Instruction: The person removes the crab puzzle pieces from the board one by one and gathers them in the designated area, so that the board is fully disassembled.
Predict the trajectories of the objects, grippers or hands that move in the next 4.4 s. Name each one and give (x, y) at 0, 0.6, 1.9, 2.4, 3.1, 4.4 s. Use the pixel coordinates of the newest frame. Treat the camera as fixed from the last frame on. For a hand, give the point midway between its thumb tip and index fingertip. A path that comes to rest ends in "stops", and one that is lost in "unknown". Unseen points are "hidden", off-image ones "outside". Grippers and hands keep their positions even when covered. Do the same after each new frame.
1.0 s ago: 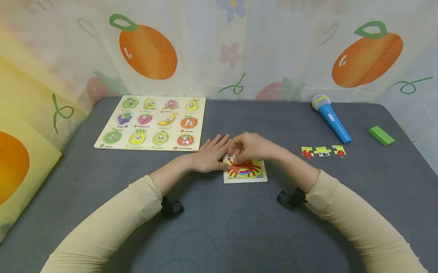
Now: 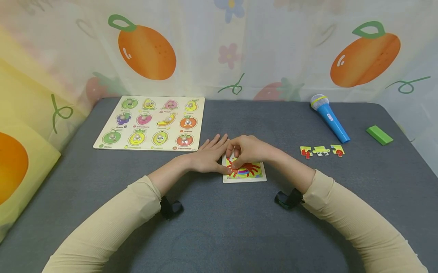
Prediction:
crab puzzle piece with left legs: (231, 162) (232, 161) (233, 160) (237, 155) (255, 153) (302, 155)
right hand: (226, 163) (227, 162) (228, 157) (232, 153) (249, 148) (296, 153)

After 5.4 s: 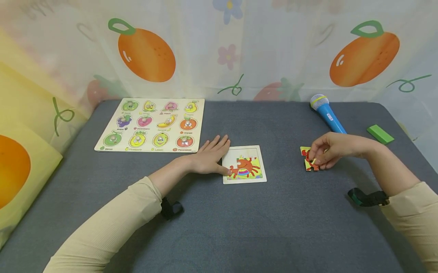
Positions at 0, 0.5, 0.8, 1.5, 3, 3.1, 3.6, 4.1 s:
right hand: (308, 162) (308, 164) (309, 165) (310, 163) (256, 158) (253, 157) (241, 160) (241, 162)

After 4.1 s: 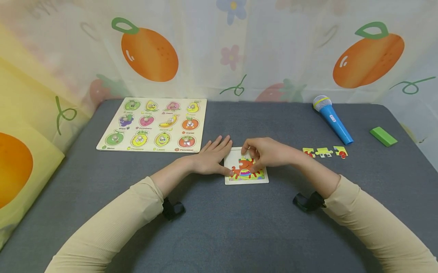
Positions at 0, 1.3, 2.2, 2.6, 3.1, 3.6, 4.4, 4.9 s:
crab puzzle piece with face: (245, 164) (245, 164) (246, 163) (246, 162) (246, 161) (248, 161) (260, 156) (282, 151)
right hand: (243, 163) (243, 164) (243, 163) (243, 162) (242, 162) (241, 157) (255, 151) (276, 146)

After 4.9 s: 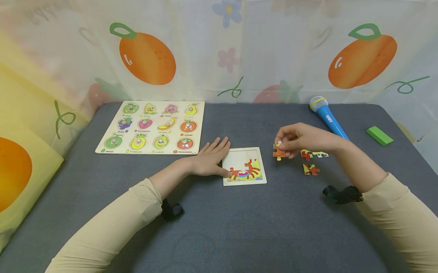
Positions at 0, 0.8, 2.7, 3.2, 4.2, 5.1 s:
crab puzzle piece with face: (279, 152) (308, 152) (329, 167) (328, 164) stops
right hand: (273, 147) (299, 149) (320, 160) (321, 158) (287, 155) (257, 162)

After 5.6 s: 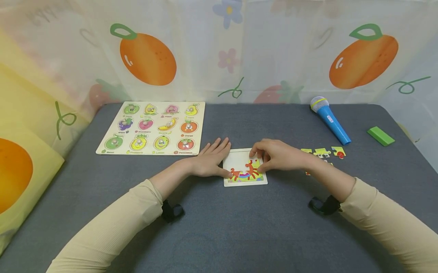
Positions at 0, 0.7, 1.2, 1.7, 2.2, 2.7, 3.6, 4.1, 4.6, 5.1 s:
crab puzzle piece with right legs: (254, 165) (254, 165) (254, 165) (254, 164) (254, 165) (254, 165) (255, 162) (263, 154) (278, 150) (297, 144)
right hand: (250, 165) (248, 166) (249, 167) (249, 167) (248, 166) (249, 167) (251, 166) (258, 153) (273, 148) (293, 143)

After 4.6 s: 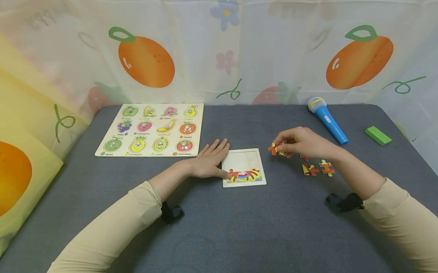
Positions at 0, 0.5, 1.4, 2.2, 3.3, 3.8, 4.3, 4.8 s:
crab puzzle piece with right legs: (276, 150) (295, 144) (328, 147) (344, 163) (342, 165) stops
right hand: (271, 148) (291, 144) (324, 146) (342, 158) (339, 162) (340, 162) (341, 161) (324, 160)

